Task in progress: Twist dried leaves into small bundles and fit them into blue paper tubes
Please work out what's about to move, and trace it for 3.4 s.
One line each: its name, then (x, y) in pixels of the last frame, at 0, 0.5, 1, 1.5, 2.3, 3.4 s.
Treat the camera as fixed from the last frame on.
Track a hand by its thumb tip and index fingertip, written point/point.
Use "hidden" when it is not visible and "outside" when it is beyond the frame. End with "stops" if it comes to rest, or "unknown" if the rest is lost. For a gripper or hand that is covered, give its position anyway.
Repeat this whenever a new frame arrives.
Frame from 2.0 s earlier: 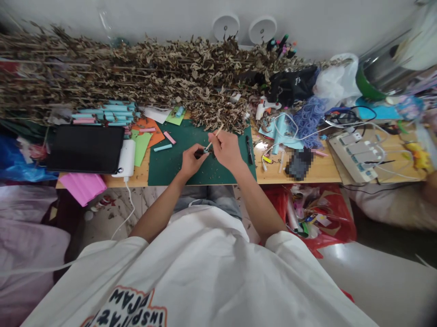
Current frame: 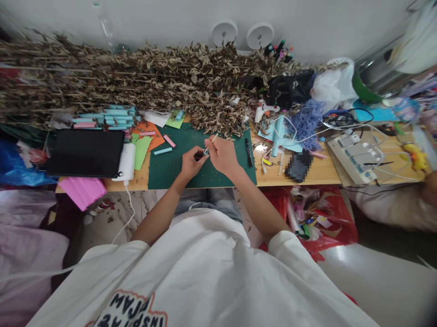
right hand: (208, 140)/(210, 149) (208, 133)/(211, 145) (209, 134)/(212, 146) (201, 127)/(207, 146) (210, 125)/(214, 144) (204, 129)/(209, 145)

